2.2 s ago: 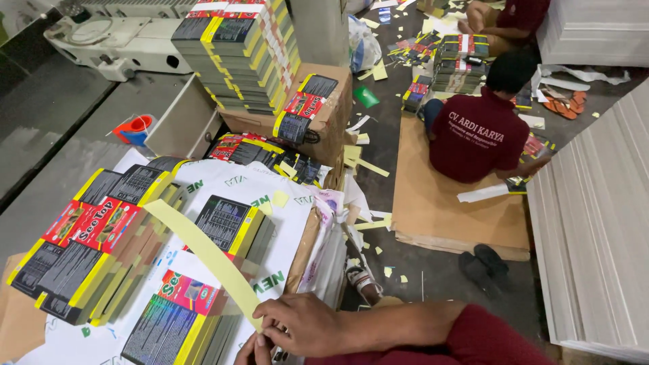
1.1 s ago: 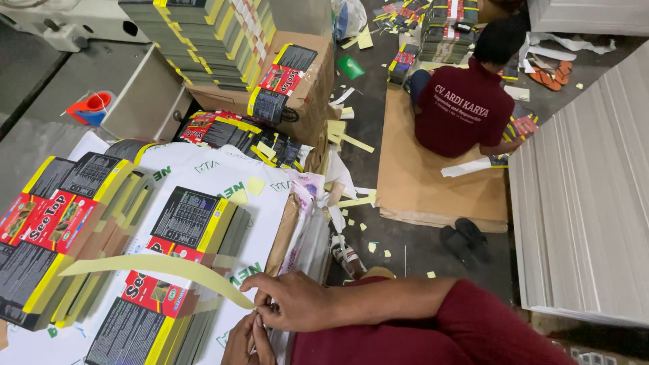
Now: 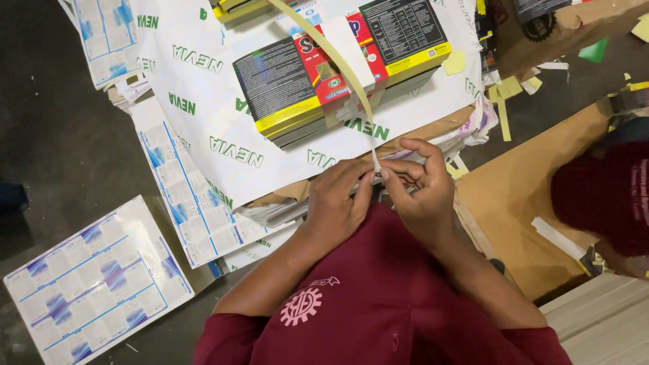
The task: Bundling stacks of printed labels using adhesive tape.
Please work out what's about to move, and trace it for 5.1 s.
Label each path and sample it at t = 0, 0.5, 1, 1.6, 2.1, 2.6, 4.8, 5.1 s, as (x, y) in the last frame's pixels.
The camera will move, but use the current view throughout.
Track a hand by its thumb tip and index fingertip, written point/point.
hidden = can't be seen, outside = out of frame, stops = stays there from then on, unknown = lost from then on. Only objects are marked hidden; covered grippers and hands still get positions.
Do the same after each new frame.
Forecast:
yellow-backed white adhesive strip: (340, 63) (339, 69) (330, 64) (349, 83) (341, 77) (339, 41) (370, 66) (370, 66)
stack of See Top labels: (253, 4) (253, 4) (253, 4) (253, 4) (253, 4) (253, 4) outside outside
left hand: (372, 174)/(372, 164) (369, 179)/(365, 174) (373, 184)/(372, 176) (364, 159)/(362, 173) (366, 157)/(372, 166) (321, 130)/(347, 140) (304, 82)/(294, 57) (232, 46)/(265, 38)
right hand: (386, 174)/(403, 144) (387, 168)/(403, 141) (386, 168)/(386, 158) (449, 138)/(449, 137) (381, 100)/(371, 76) outside outside outside

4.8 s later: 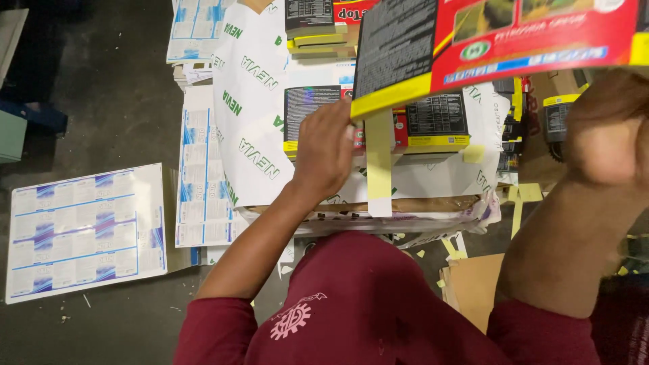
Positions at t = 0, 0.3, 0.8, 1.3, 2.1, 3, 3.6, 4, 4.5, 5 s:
stack of See Top labels: (517, 43) (456, 66) (412, 89) (410, 101) (415, 99) (405, 74) (387, 105) (386, 106) stops
left hand: (349, 129)/(349, 105) (301, 82)/(330, 84) (308, 103)/(309, 80) (310, 121)/(295, 86) (301, 122)/(297, 101) (289, 103)/(290, 89) (291, 118)/(291, 124) (292, 121)/(291, 125) (294, 123)/(292, 133) (332, 137)/(337, 110)
right hand: outside/(637, 51) (617, 84)/(594, 58) (494, 116)/(507, 76) (500, 114)/(513, 81) (505, 108)/(513, 82) (513, 87)/(512, 73) (487, 104)/(480, 101) (486, 108)/(482, 102) (484, 113)/(482, 106) (480, 116)/(488, 101)

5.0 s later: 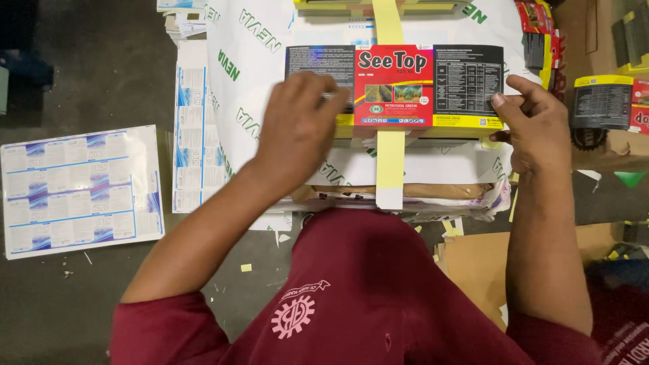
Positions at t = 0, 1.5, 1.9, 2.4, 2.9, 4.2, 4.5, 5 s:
yellow-backed white adhesive strip: (390, 157) (393, 96) (393, 106) (396, 110) (392, 107) (401, 96) (402, 95) (400, 90)
left hand: (331, 115)/(338, 84) (370, 131)/(371, 113) (370, 131)/(371, 117) (365, 133)/(375, 115) (376, 136)/(377, 119) (364, 136)/(377, 117) (365, 132)/(375, 116) (364, 137)/(386, 116)
right hand: (498, 98)/(510, 80) (419, 126)/(390, 109) (402, 141)/(392, 127) (403, 142)/(393, 130) (390, 137)/(392, 133) (404, 82)/(422, 75) (402, 82)/(422, 76) (392, 69)/(423, 25)

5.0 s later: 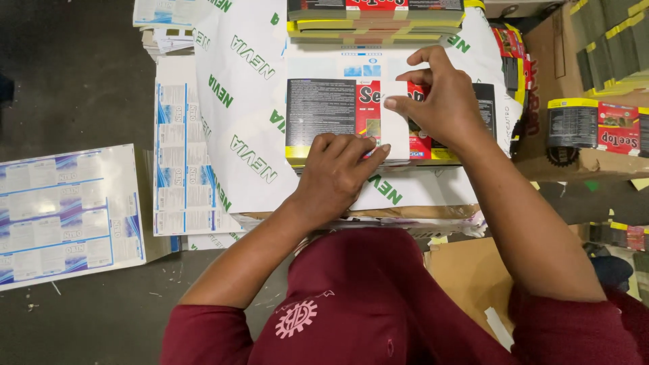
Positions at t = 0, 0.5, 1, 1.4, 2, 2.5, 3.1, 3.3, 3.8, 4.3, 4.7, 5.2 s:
yellow-backed white adhesive strip: hidden hidden (493, 149) (487, 151) (580, 191) (436, 151) (353, 110) (336, 94) (353, 106) (377, 137) (377, 140) (379, 143)
left hand: (364, 167)/(385, 147) (369, 176)/(397, 142) (378, 163)/(400, 143) (367, 167)/(386, 143) (378, 161)/(385, 148) (339, 224)/(339, 219) (325, 204)/(324, 199) (334, 202)/(335, 196) (351, 253)/(355, 247) (369, 252)/(371, 243) (368, 249)/(364, 245) (369, 255)/(367, 247)
right hand: (386, 103)/(413, 64) (539, 76)/(555, 53) (493, 163)/(494, 164) (486, 158)/(489, 159) (566, 214)/(558, 207) (377, 240)/(372, 226) (341, 257)/(356, 236) (358, 256)/(373, 238) (357, 248)/(373, 242) (382, 243)/(403, 239) (379, 243)/(401, 230) (385, 244)/(385, 234)

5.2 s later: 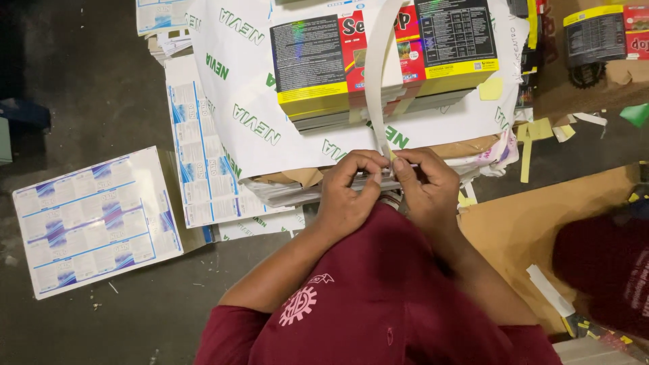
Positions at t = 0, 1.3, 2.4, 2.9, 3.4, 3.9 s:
yellow-backed white adhesive strip: (375, 61) (373, 62) (377, 95) stops
stack of See Top labels: outside outside outside outside outside (392, 5)
left hand: (379, 176)/(376, 168) (367, 137)/(386, 147) outside outside outside (283, 50)/(270, 35)
right hand: (395, 164)/(394, 154) (564, 55)/(571, 53) outside outside outside (489, 41)/(515, 7)

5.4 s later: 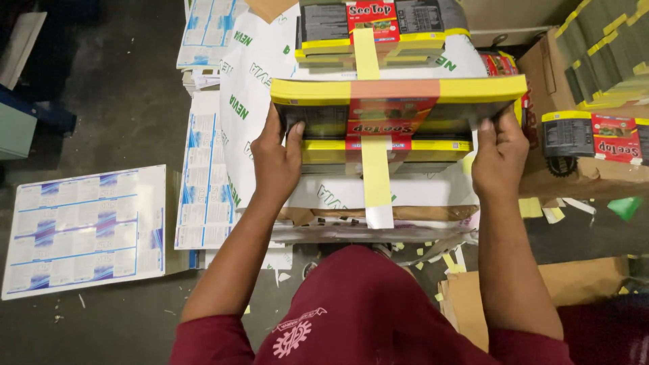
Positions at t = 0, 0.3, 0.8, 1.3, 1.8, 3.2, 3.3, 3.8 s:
yellow-backed white adhesive strip: (375, 162) (375, 162) (375, 162) (375, 162) (375, 162) (375, 162) (375, 162) (378, 180)
stack of See Top labels: (393, 106) (395, 101) (392, 110) (376, 111) stops
left hand: (298, 123)/(277, 90) (295, 125)/(282, 94) (287, 129)/(284, 111) (284, 119)/(282, 127) (287, 124)/(283, 132) (355, 149)/(363, 136) stops
right hand: (485, 118)/(489, 92) (485, 119)/(484, 101) (489, 119)/(487, 108) (483, 117)/(474, 117) (472, 122)/(469, 121) (478, 124)/(483, 114) (498, 117)/(502, 109) (373, 70)/(387, 28)

